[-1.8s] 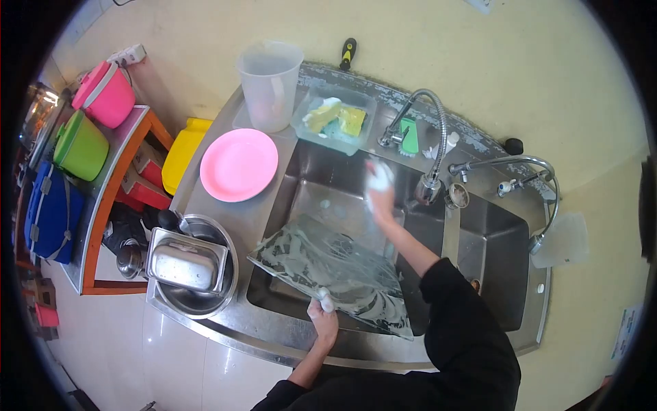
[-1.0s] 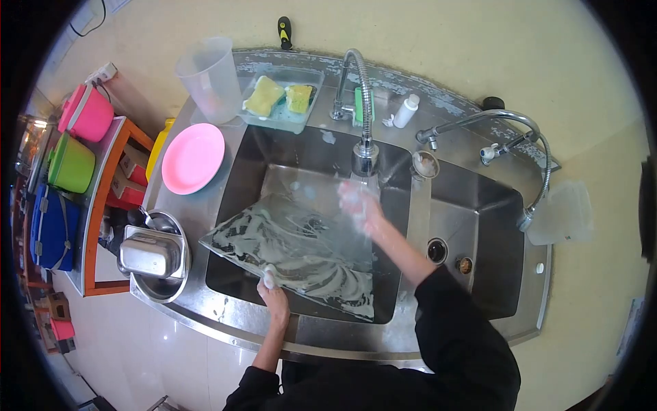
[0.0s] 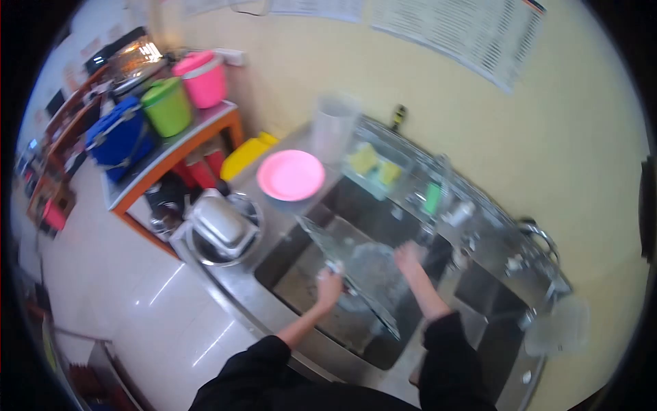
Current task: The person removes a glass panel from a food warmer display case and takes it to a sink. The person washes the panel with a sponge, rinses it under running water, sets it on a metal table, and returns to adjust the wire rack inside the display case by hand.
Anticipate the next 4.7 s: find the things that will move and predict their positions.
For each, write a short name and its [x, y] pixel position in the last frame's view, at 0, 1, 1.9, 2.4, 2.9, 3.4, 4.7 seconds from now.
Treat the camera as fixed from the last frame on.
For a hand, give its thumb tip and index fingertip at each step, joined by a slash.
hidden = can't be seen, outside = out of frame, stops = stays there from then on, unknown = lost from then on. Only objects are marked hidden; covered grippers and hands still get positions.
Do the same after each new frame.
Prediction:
glass panel with handle: [354, 275] [347, 270] [357, 256] [355, 253] [355, 255] [358, 260] [379, 260]
flexible chrome faucet spray head: [427, 230] [394, 216] stops
left hand: [341, 263]/[340, 272] [342, 261]/[341, 273] [358, 247]/[356, 260] [354, 244]/[351, 256] [354, 243]/[351, 254] [353, 244]/[352, 255] [369, 231]/[365, 237]
right hand: [410, 244]/[405, 242] [411, 209]/[396, 204] [375, 237]/[367, 238] [363, 252]/[357, 255] [370, 238]/[363, 239] [370, 229]/[370, 241] [363, 226]/[356, 226]

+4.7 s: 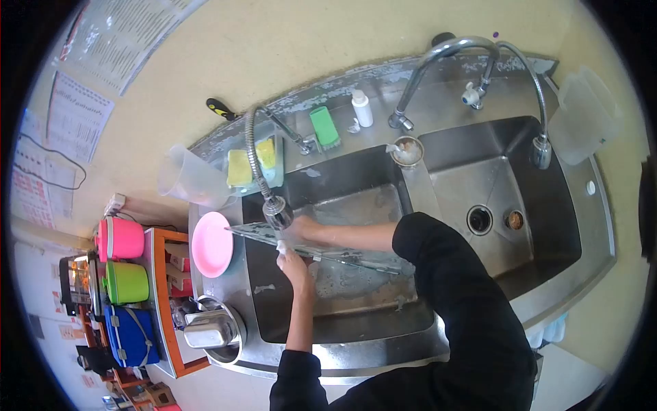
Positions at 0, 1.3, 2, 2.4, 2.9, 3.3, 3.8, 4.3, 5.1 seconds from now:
glass panel with handle: [323, 250] [309, 255] [314, 254] [309, 252] [312, 252] [304, 256] [306, 243] [305, 244] [299, 247]
flexible chrome faucet spray head: [276, 212] [276, 212] [276, 212] [276, 212] [276, 212] [276, 212] [273, 217] [263, 228] [278, 226]
left hand: [283, 243]/[292, 243] [278, 248]/[289, 248] [274, 256]/[291, 253] [276, 251]/[289, 251] [278, 247]/[292, 249] [278, 253]/[293, 255] [285, 235]/[288, 235] [288, 229]/[302, 229] [285, 240]/[298, 244]
right hand: [285, 232]/[284, 233] [283, 225]/[285, 230] [287, 259]/[280, 255] [283, 245]/[276, 247] [274, 225]/[270, 233] [301, 284]/[286, 273] [260, 234]/[257, 220] [246, 236]/[243, 226] [265, 236]/[260, 226]

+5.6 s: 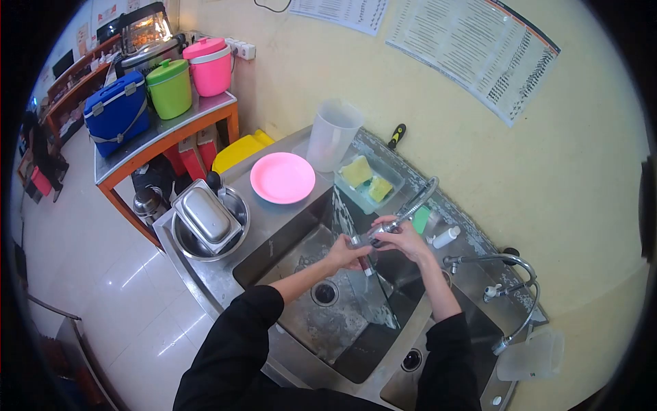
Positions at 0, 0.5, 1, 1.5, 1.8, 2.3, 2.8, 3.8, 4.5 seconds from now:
glass panel with handle: [368, 259] [359, 255] [361, 254] [358, 259] [363, 266] [368, 272] [368, 278] [356, 285] [339, 276]
flexible chrome faucet spray head: [374, 236] [355, 188] [353, 185] [381, 232] [402, 244] [425, 257] [426, 257] [405, 253] [405, 253]
left hand: [371, 248]/[356, 244] [368, 250]/[351, 246] [370, 249]/[357, 248] [357, 252]/[351, 257] [355, 251]/[350, 257] [358, 252]/[352, 258] [357, 251]/[352, 258] [338, 257]/[341, 263] [319, 264]/[322, 270]
right hand: [380, 235]/[378, 224] [349, 185]/[357, 178] [351, 181]/[357, 174] [379, 230]/[377, 222] [398, 248]/[393, 239] [425, 261]/[415, 252] [424, 259]/[416, 250] [408, 266]/[391, 261] [351, 318]/[351, 313]

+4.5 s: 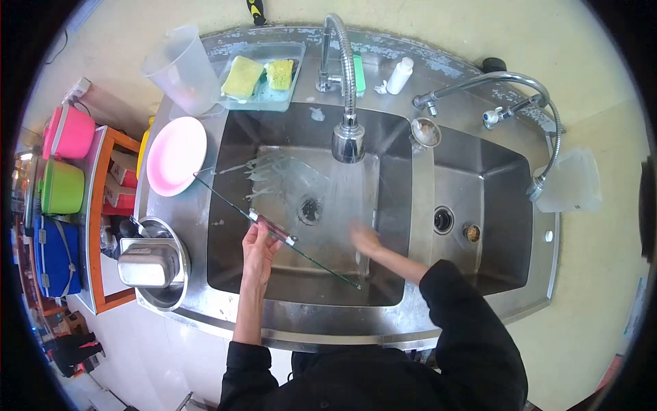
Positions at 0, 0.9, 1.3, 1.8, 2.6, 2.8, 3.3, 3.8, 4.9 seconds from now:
glass panel with handle: [293, 216] [291, 221] [285, 219] [286, 218] [309, 209] [311, 207] [309, 190] [290, 195] [310, 211]
flexible chrome faucet spray head: [348, 142] [348, 142] [348, 142] [348, 142] [348, 126] [359, 123] [377, 119] [359, 131] [334, 140]
left hand: [261, 223]/[270, 224] [259, 223]/[266, 230] [261, 219]/[268, 225] [265, 215]/[270, 221] [295, 205]/[289, 201] [297, 204]/[292, 197] [294, 202]/[294, 187] [289, 198]/[277, 189] [319, 204]/[319, 191]
right hand: [349, 231]/[347, 222] [344, 170]/[335, 166] [346, 175]/[338, 180] [383, 249]/[364, 233] [346, 145]/[349, 118] [361, 140]/[362, 115] [381, 137]/[377, 114] [360, 156]/[360, 125] [331, 167]/[331, 129]

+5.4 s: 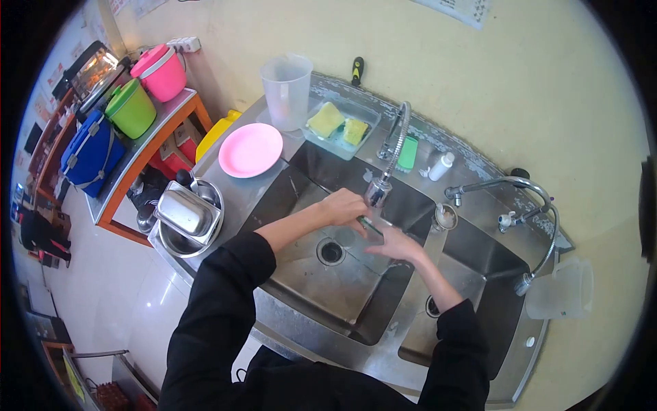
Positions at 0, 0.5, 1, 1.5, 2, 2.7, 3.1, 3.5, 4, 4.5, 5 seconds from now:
glass panel with handle: [344, 228] [352, 202] [347, 206] [341, 218] [326, 241] [324, 249] [324, 253] [322, 249] stops
flexible chrome faucet spray head: [377, 191] [377, 191] [377, 191] [377, 191] [377, 191] [377, 191] [377, 191] [323, 165] [336, 165] [330, 171] [330, 170]
left hand: [361, 236]/[359, 217] [384, 222]/[379, 209] [340, 200]/[340, 198] [358, 211]/[326, 205] [338, 233]/[324, 229] [331, 274]/[326, 267] [335, 275]/[333, 270] [335, 278]/[328, 265] stops
right hand: [367, 250]/[368, 228] [384, 231]/[382, 225] [376, 239]/[376, 234] [368, 248]/[367, 240] [367, 284]/[349, 255] [342, 233]/[338, 230] [400, 189]/[386, 184] [324, 161]/[329, 150] [330, 165]/[339, 154] stops

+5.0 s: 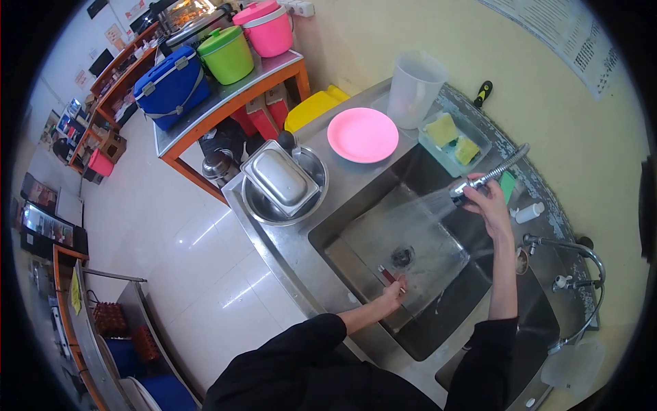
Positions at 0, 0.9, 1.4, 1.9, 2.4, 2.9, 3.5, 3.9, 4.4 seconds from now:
glass panel with handle: [400, 252] [409, 261] [407, 258] [406, 259] [399, 254] [402, 257] [406, 256] [412, 259] [432, 248]
flexible chrome faucet spray head: [462, 191] [504, 238] [475, 204] [487, 224] [456, 184] [485, 217] [487, 213] [485, 223] [485, 223]
left hand: [404, 285]/[400, 273] [403, 287]/[392, 272] [402, 287]/[390, 272] [402, 287]/[397, 275] [402, 287]/[393, 274] [403, 287]/[401, 281] [401, 286]/[390, 273] [407, 282]/[401, 269] [443, 265]/[441, 264]
right hand: [468, 190]/[471, 179] [506, 242]/[505, 226] [470, 210]/[473, 198] [492, 224]/[490, 210] [453, 184]/[459, 173] [489, 221]/[489, 204] [482, 222]/[487, 204] [483, 245]/[506, 217] [466, 300]/[460, 283]

